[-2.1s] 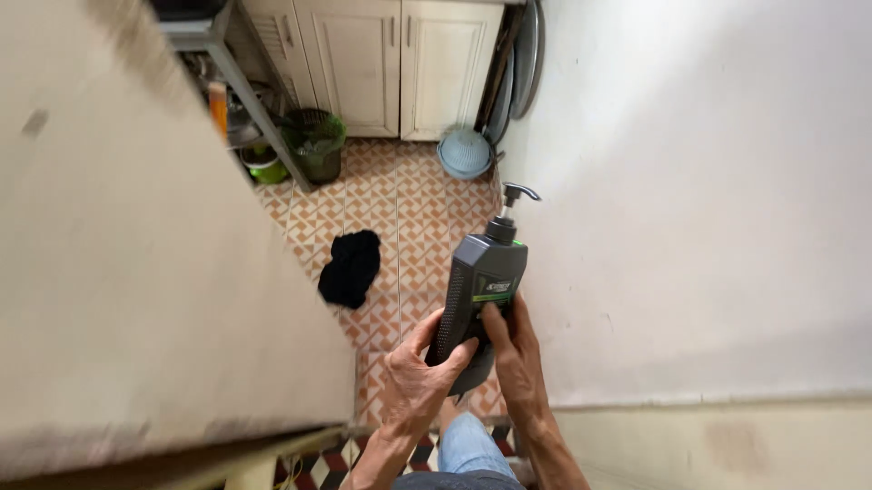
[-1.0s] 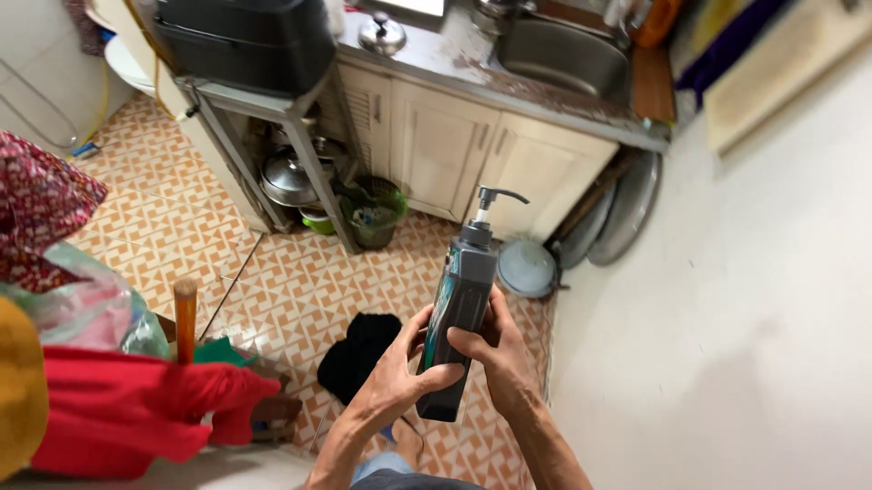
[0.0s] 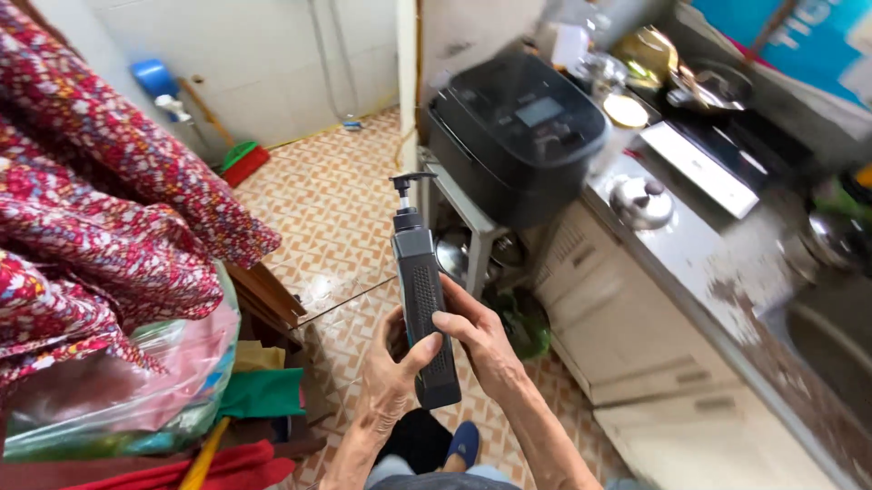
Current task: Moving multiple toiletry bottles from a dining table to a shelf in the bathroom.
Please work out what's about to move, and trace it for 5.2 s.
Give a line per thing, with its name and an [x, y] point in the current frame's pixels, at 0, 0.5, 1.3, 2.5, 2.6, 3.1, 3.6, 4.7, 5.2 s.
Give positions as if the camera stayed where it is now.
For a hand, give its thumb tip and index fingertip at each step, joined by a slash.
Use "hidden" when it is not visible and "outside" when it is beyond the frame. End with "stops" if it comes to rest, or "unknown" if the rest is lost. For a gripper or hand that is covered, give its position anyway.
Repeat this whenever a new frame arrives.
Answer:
black X-Men pump shampoo bottle: [424, 305] [405, 222] [325, 127] [331, 27] [334, 23] [335, 6] outside [477, 7] [515, 9]
left hand: [436, 338]/[417, 303] [429, 255]/[368, 228] [300, 109]/[298, 112] outside outside outside outside outside outside
right hand: [440, 316]/[433, 275] [403, 244]/[408, 230] [328, 111]/[330, 114] [331, 10]/[339, 17] [333, 2]/[341, 12] outside outside [476, 8]/[479, 16] [487, 16]/[509, 10]

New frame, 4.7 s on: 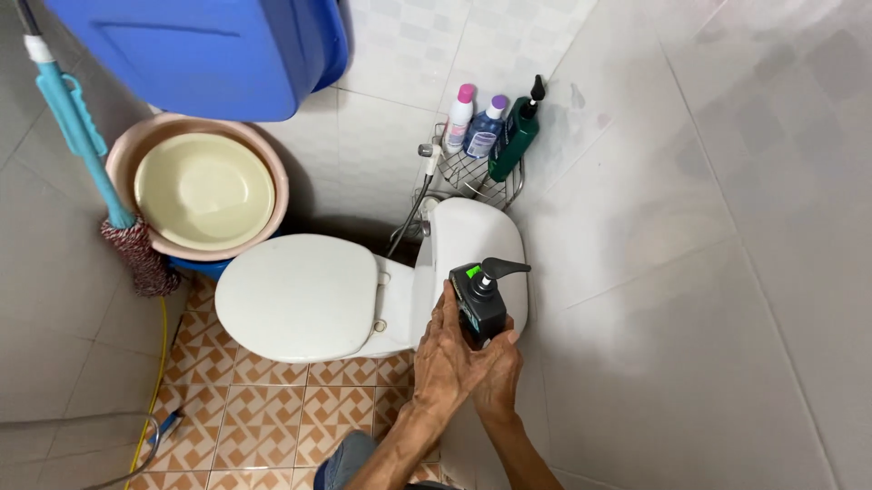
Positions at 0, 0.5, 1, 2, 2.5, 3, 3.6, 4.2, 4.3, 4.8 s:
black X-Men pump shampoo bottle: [480, 305] [497, 252] [490, 253] [546, 210] [547, 216] [536, 216] stops
left hand: [513, 337]/[440, 288] [506, 246]/[498, 219] [478, 251]/[473, 211] [541, 224]/[539, 171] [542, 233]/[536, 186] [537, 230]/[516, 178] [467, 359]/[457, 329] outside outside outside
right hand: [516, 330]/[487, 311] [467, 282]/[501, 256] [486, 251]/[516, 235] [529, 219]/[567, 219] [529, 225]/[564, 221] [508, 247]/[544, 245] [458, 397]/[495, 402] outside outside outside

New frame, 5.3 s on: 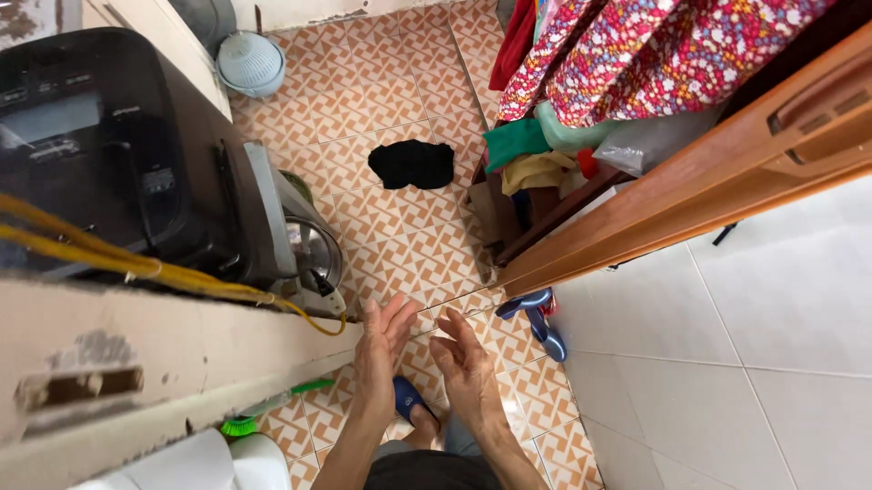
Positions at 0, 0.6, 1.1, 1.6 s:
left hand: [365, 305]/[402, 297] [359, 176]/[382, 182] [371, 69]/[391, 82] outside
right hand: [436, 344]/[451, 310] [427, 206]/[438, 178] [436, 112]/[450, 92] outside

